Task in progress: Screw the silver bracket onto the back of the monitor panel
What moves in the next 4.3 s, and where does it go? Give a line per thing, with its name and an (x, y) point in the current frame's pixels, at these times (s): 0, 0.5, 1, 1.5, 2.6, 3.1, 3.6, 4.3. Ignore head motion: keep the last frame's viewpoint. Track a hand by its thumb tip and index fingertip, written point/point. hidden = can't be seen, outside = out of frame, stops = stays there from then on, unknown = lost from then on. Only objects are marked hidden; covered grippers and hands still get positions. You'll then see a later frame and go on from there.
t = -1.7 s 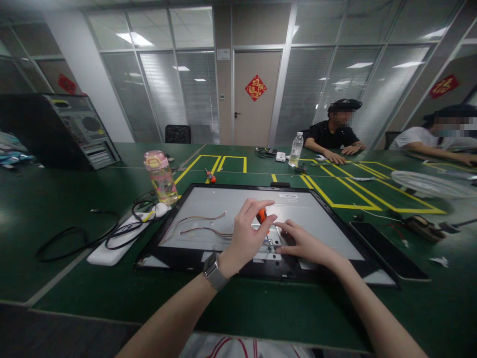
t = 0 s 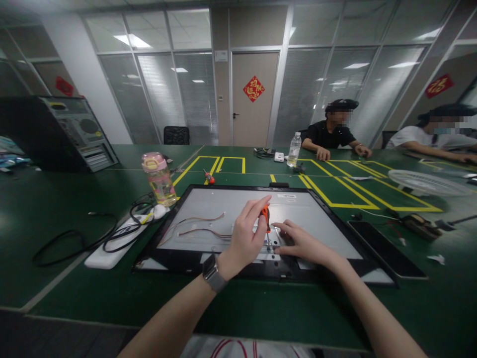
orange and black screwdriver: (265, 219) (266, 217) (266, 216) (265, 217) (267, 217) (267, 215) (266, 216) (258, 209)
left hand: (262, 217)/(272, 198) (270, 219)/(273, 200) (267, 218)/(274, 200) (268, 214)/(273, 201) (269, 218)/(275, 201) (266, 218)/(272, 198) (266, 220)/(274, 198) (262, 213)/(261, 192)

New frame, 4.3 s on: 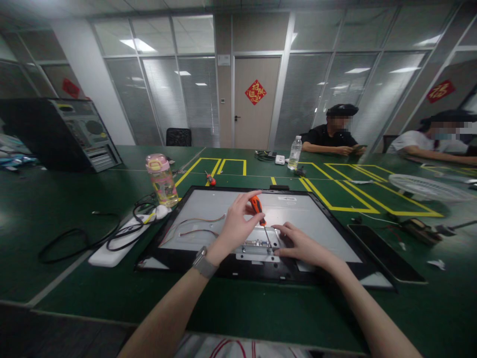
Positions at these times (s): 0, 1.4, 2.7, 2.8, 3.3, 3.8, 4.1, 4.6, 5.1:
orange and black screwdriver: (259, 211) (198, 222) stops
silver metal bracket: (259, 244) (260, 242) (256, 228) (256, 229) (257, 230) (259, 242) stops
left hand: (262, 215)/(262, 194) (233, 249)/(242, 223) (235, 232)/(241, 215) (235, 233)/(241, 214) (237, 237)/(245, 218) (237, 251)/(246, 228) (237, 250)/(247, 231) (240, 249)/(250, 232) (243, 249)/(252, 236)
right hand: (277, 253)/(270, 229) (275, 256)/(269, 229) (268, 237)/(266, 218) (268, 237)/(266, 217) (272, 239)/(269, 220) (279, 253)/(270, 228) (278, 253)/(271, 229) (277, 253)/(268, 228) (273, 252)/(265, 228)

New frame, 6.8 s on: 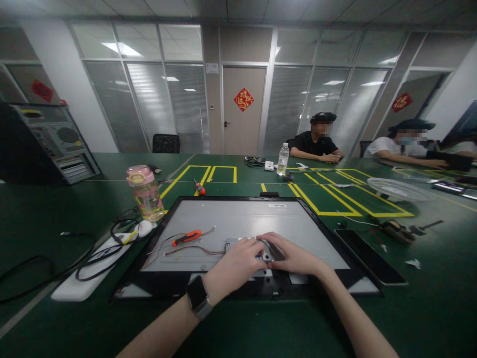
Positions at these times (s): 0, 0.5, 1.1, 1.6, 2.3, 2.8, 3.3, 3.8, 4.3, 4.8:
orange and black screwdriver: (186, 238) (186, 238) (186, 238) (186, 238) (186, 238) (186, 238) (186, 238) (186, 238) (196, 227) (257, 226)
left hand: (263, 265)/(265, 265) (258, 256)/(262, 258) (260, 264)/(267, 268) unknown
right hand: (268, 268)/(257, 240) (270, 267)/(257, 240) (271, 267)/(257, 240) (270, 267)/(256, 239) (270, 267)/(257, 240) (271, 267)/(256, 239) (270, 266)/(257, 239) (270, 267)/(257, 239) (266, 259)/(257, 236) (257, 229)/(251, 225)

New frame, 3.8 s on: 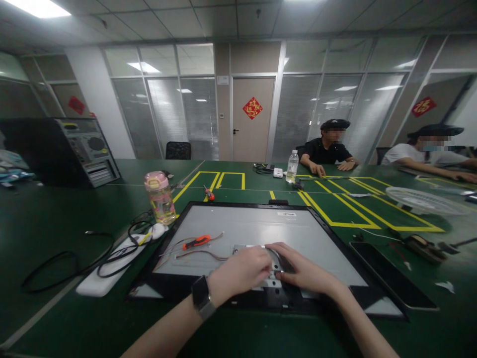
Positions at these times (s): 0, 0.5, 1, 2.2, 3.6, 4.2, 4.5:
orange and black screwdriver: (196, 242) (205, 231) (265, 233) (288, 236) (289, 240) (287, 244) (287, 245)
left hand: (265, 266)/(266, 266) (210, 234)/(209, 236) (259, 239)/(261, 221) (239, 266)/(242, 246) (236, 246)/(241, 250) stops
right hand: (279, 276)/(265, 247) (275, 268)/(266, 244) (265, 236)/(259, 232) (288, 235)/(291, 220) (294, 232)/(286, 222) (294, 235)/(286, 225) (288, 238)/(285, 228)

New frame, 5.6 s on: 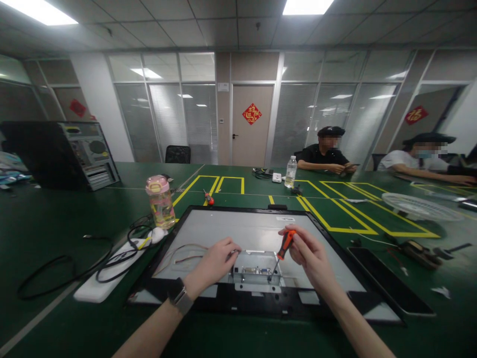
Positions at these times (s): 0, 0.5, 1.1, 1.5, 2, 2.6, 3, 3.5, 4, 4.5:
right hand: (295, 237)/(286, 229) (294, 238)/(291, 237) (294, 236)/(290, 235) (290, 237)/(287, 235) (296, 235)/(289, 232) (295, 236)/(287, 226) (290, 241)/(287, 233) (296, 238)/(288, 229) stops

